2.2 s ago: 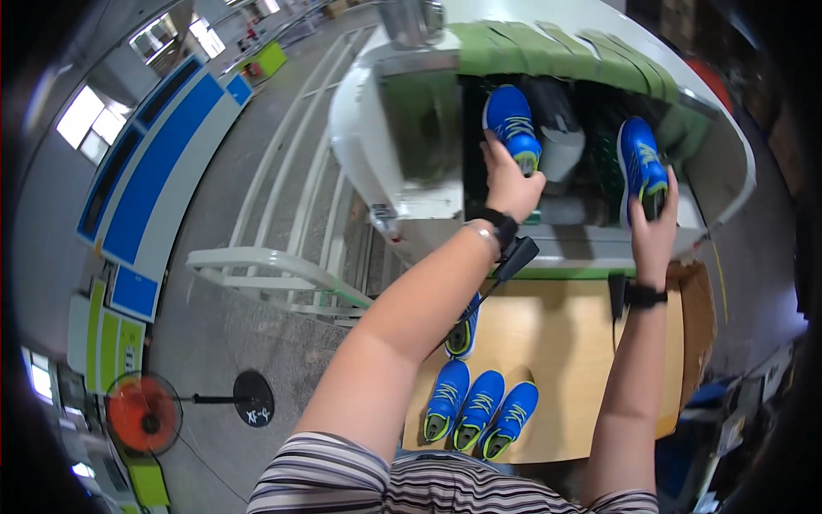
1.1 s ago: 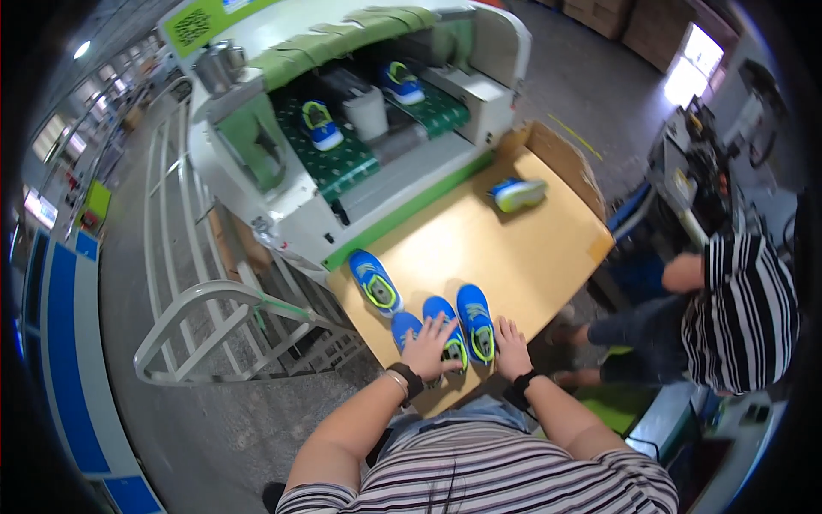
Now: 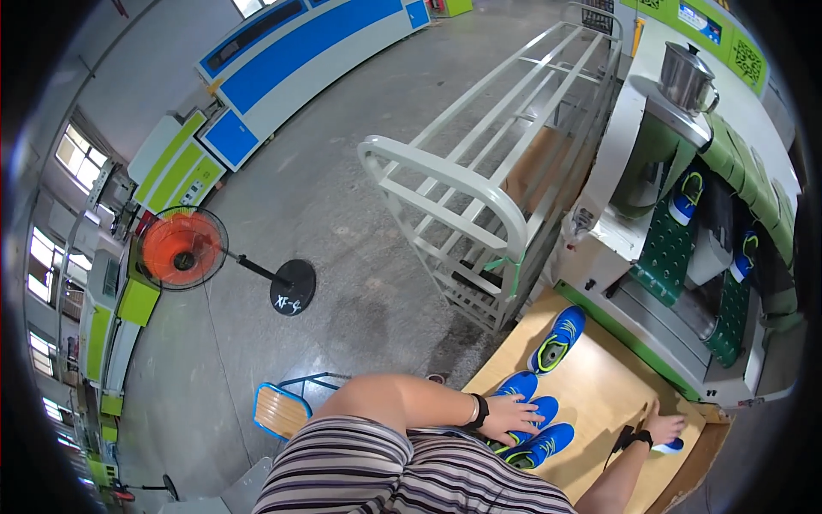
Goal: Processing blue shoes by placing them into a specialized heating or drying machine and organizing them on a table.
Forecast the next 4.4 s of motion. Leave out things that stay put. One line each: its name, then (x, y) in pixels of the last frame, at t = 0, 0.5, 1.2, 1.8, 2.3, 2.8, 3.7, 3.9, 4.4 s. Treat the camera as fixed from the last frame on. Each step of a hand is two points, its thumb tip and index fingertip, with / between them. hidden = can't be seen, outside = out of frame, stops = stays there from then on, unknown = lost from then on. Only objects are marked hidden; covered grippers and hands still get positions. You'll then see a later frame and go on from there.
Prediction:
blue sneaker with lime trim: (667, 442) (593, 466) (559, 471) (552, 472) (553, 470) (558, 477) (555, 475) (553, 476) (550, 479)
blue sneaker with lime trim: hidden hidden hidden hidden (673, 426) (673, 426) (588, 367) stops
left hand: (509, 447)/(537, 431) (513, 444)/(545, 429) (503, 447)/(547, 431) (500, 445)/(543, 429) (498, 436)/(539, 418) (616, 432)/(637, 411) (577, 355)/(576, 367) (553, 386)/(555, 379) (505, 405)/(545, 405)
right hand: (659, 405)/(688, 414) (575, 476)/(610, 468) (536, 475)/(568, 481) (532, 473)/(563, 480) (531, 463)/(560, 474) (516, 464)/(546, 473) (510, 470)/(546, 476) (520, 467)/(551, 480) (538, 448)/(563, 468)

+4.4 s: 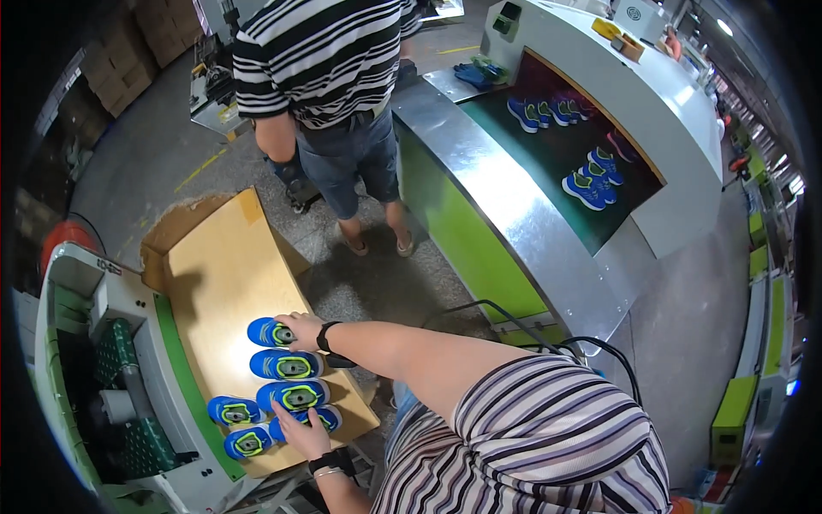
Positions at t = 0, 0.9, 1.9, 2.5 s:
blue sneaker with lime trim: (274, 333) (267, 335) (260, 284) (174, 297)
blue sneaker with lime trim: hidden (169, 300) (193, 288) (143, 386)
left hand: (311, 415)/(271, 404) (289, 396)/(272, 393) (222, 312)/(198, 299) (158, 394)/(152, 411)
right hand: (292, 354)/(274, 319) (309, 342)/(293, 311) (297, 307)/(284, 275) (221, 308)/(210, 279)

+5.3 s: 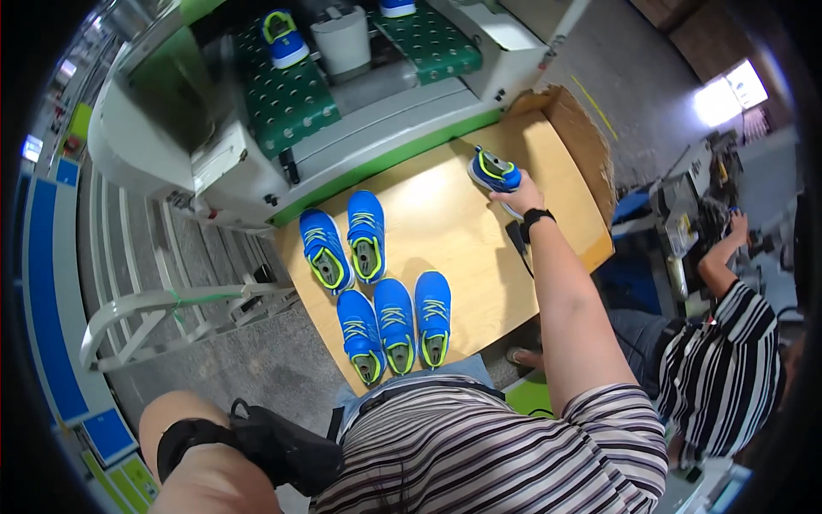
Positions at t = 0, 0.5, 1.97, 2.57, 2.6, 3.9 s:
blue sneaker with lime trim: (394, 325) (394, 325) (394, 325) (394, 325) (394, 325) (411, 15)
blue sneaker with lime trim: (495, 172) (411, 308) (247, 71) stops
blue sneaker with lime trim: hidden hidden (489, 138) (447, 286) (442, 293) (279, 94)
right hand: (492, 197)/(512, 173) (433, 312)/(413, 268) (428, 143)/(462, 114) (442, 319)/(466, 283) (430, 337)/(451, 298) (413, 43)/(433, 15)

